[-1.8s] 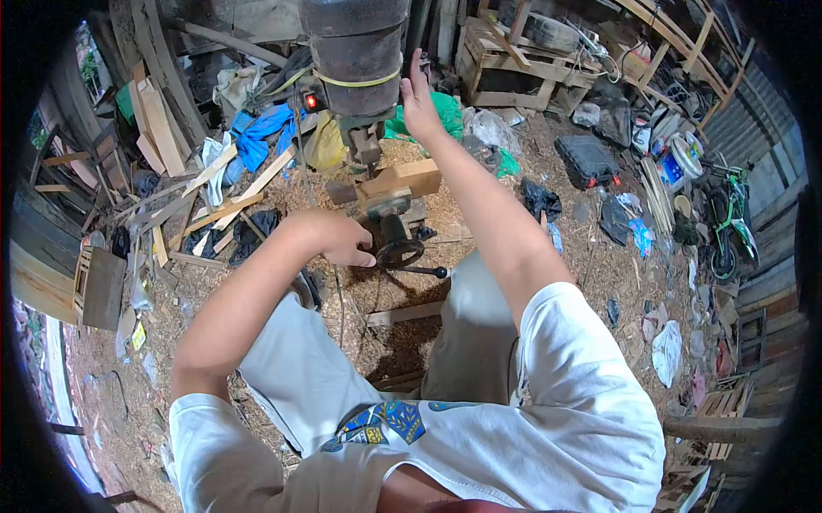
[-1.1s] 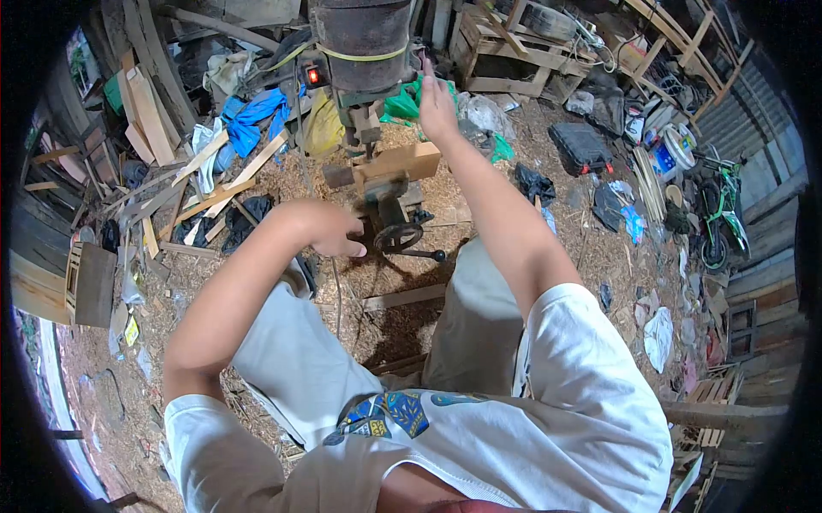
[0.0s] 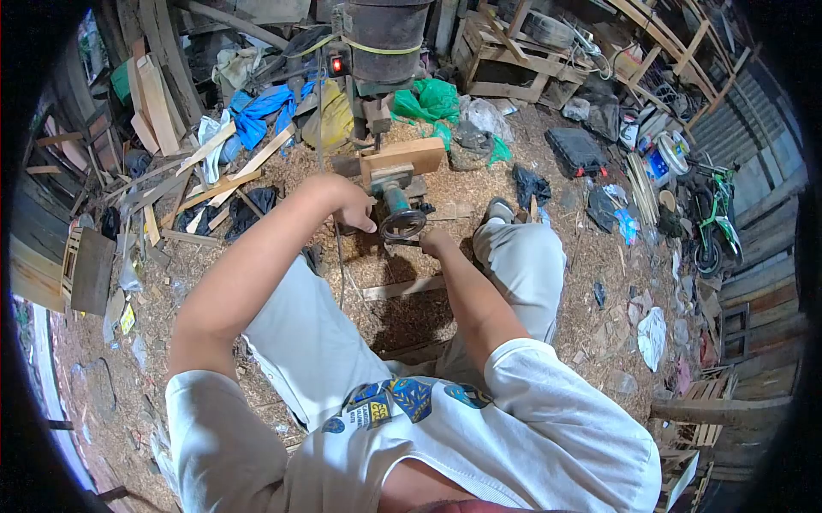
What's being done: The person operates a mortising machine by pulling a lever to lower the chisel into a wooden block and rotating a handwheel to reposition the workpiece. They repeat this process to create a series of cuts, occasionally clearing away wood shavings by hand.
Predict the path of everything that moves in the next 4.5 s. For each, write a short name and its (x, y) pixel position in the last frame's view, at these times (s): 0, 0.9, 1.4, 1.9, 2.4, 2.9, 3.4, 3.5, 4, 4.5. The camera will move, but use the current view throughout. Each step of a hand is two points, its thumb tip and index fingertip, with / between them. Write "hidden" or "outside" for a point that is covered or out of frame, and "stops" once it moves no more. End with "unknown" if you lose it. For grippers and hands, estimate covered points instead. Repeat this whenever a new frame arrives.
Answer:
long green lever with black grip: (428, 28) (428, 28) (428, 28) (428, 28) outside outside outside outside (506, 22) (462, 97)
left hand: (371, 234)/(357, 221) (361, 225)/(351, 218) (379, 209)/(378, 194) (402, 166)/(421, 147) (408, 120)/(434, 82) (411, 110)/(431, 66) (398, 110)/(409, 61) (393, 113)/(404, 62) (386, 130)/(401, 81) (375, 140)/(386, 102)
right hand: (417, 236)/(427, 246) (419, 239)/(426, 241) (442, 198)/(447, 209) outside/(442, 5) outside outside outside outside (517, 10)/(506, 37) (522, 119)/(506, 132)

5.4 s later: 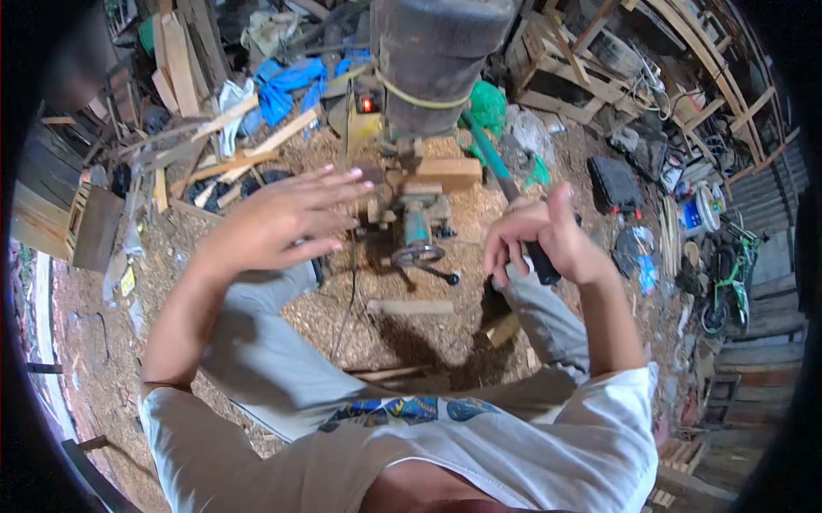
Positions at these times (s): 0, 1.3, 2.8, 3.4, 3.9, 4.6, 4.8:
long green lever with black grip: (501, 177) (462, 208) (556, 269) (567, 30) (514, 24) hidden hidden
left hand: (334, 249)/(351, 226) (309, 275)/(323, 253) (371, 285)/(384, 262) (393, 287)/(405, 265) (385, 287)/(400, 264) (361, 287)/(375, 256) (364, 287)/(377, 255)
right hand: (560, 183)/(497, 271) (430, 286)/(442, 286) (591, 168)/(524, 233) (519, 82)/(522, 44) (498, 69)/(485, 45) (464, 200)/(468, 201) (443, 244)/(449, 248)

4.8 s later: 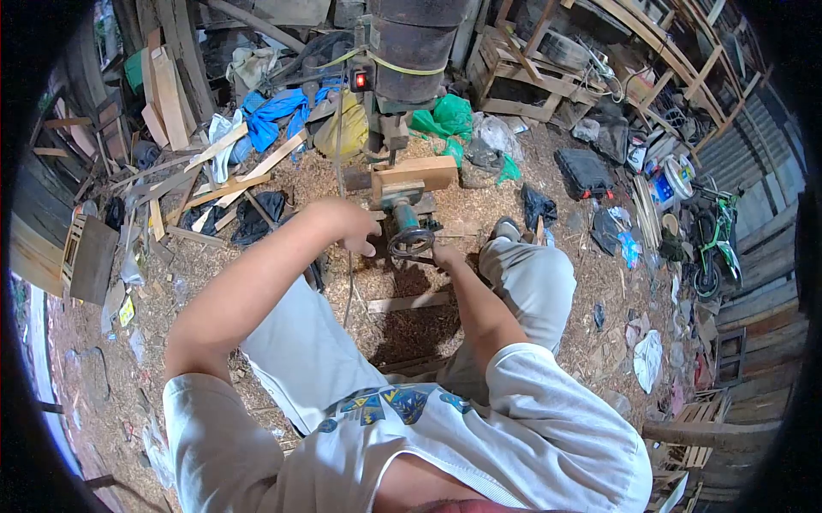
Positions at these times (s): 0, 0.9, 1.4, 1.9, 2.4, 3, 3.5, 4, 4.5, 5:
right hand: (432, 235)/(437, 240) (418, 264)/(419, 271) (415, 262)/(425, 266) (414, 259)/(422, 269) (409, 259)/(424, 266) (411, 261)/(426, 267) (412, 261)/(424, 260) (411, 259)/(424, 261) (417, 259)/(421, 260) (410, 262)/(421, 266)

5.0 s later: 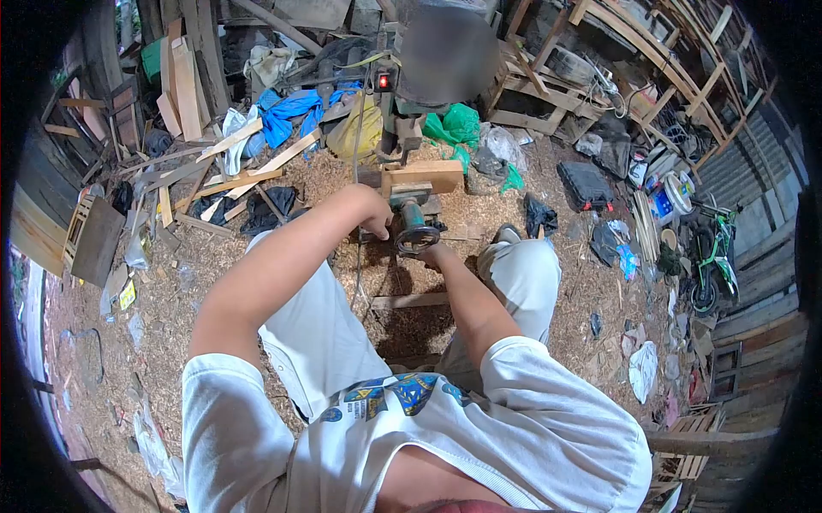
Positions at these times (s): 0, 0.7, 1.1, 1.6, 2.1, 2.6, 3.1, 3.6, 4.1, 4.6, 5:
long green lever with black grip: hidden hidden outside outside outside (492, 47) (526, 97) (489, 137) (476, 140) (460, 151) (444, 181)
left hand: (383, 241)/(380, 226) (376, 232)/(382, 215) (400, 203)/(408, 190) (431, 165)/(435, 157) (442, 135)/(453, 125) (433, 121)/(444, 111) (430, 129)/(438, 117) (405, 150)/(411, 145) (373, 194)/(379, 190) (336, 209)/(351, 199) (331, 224)/(346, 217)
right hand: (415, 261)/(425, 266) (451, 233)/(462, 238) (470, 93)/(471, 102) outside outside outside/(520, 5) (564, 68)/(535, 86) (534, 194)/(516, 200) (511, 131)/(493, 195) (450, 217)/(465, 218) (425, 251)/(415, 224)

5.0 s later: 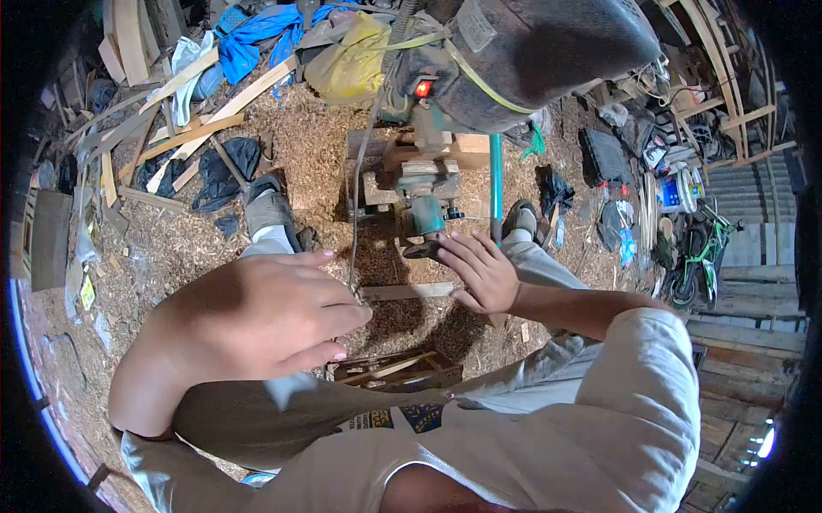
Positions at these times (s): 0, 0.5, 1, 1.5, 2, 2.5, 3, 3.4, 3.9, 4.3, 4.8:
long green lever with black grip: (496, 192) (496, 192) (555, 218) (674, 102) outside outside stops
left hand: (339, 356)/(358, 319) (359, 307)/(369, 270) (391, 310)/(394, 266) (436, 333)/(436, 284) (445, 324)/(444, 277) (432, 325)/(428, 277) (427, 334)/(429, 288) (423, 338)/(421, 288) (433, 344)/(434, 292) (427, 341)/(428, 289) (432, 337)/(430, 285)
right hand: (453, 292)/(443, 251) (443, 283)/(441, 243) (508, 324)/(499, 305) (765, 170)/(725, 91) (624, 32)/outside (571, 101)/(551, 84) (482, 218)/(450, 221) (466, 221)/(424, 233) (467, 223)/(426, 234) (475, 222)/(430, 249) (475, 221)/(428, 247)

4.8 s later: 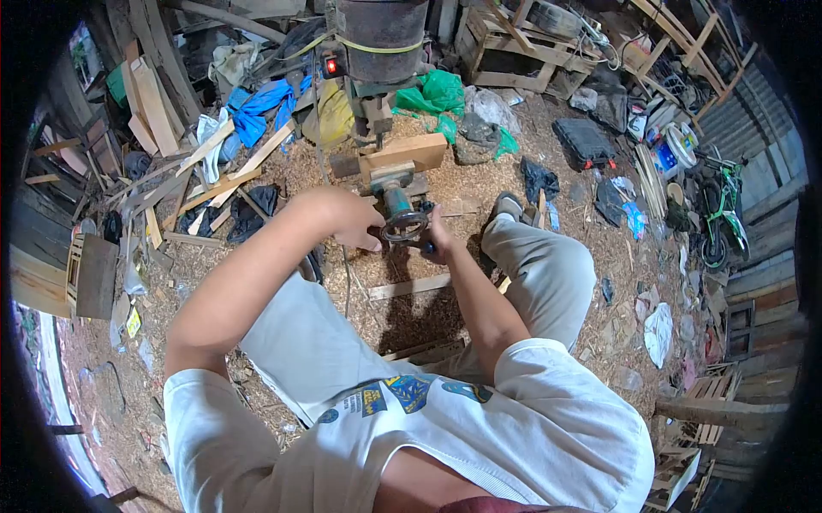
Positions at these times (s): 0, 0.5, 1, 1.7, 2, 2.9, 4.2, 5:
long green lever with black grip: (434, 6) (434, 6) (434, 6) (434, 6) outside (448, 10) (455, 128) (466, 125)
left hand: (375, 252)/(378, 226) (380, 251)/(381, 226) (381, 246)/(385, 225) (414, 125)/(432, 75) (412, 126)/(411, 110) (413, 148)/(422, 138) (377, 168)/(383, 154) (327, 232)/(345, 219)
right hand: (439, 201)/(409, 235) (442, 203)/(405, 228) (434, 203)/(406, 221) outside outside outside (531, 159)/(509, 177) (430, 144)/(461, 172)

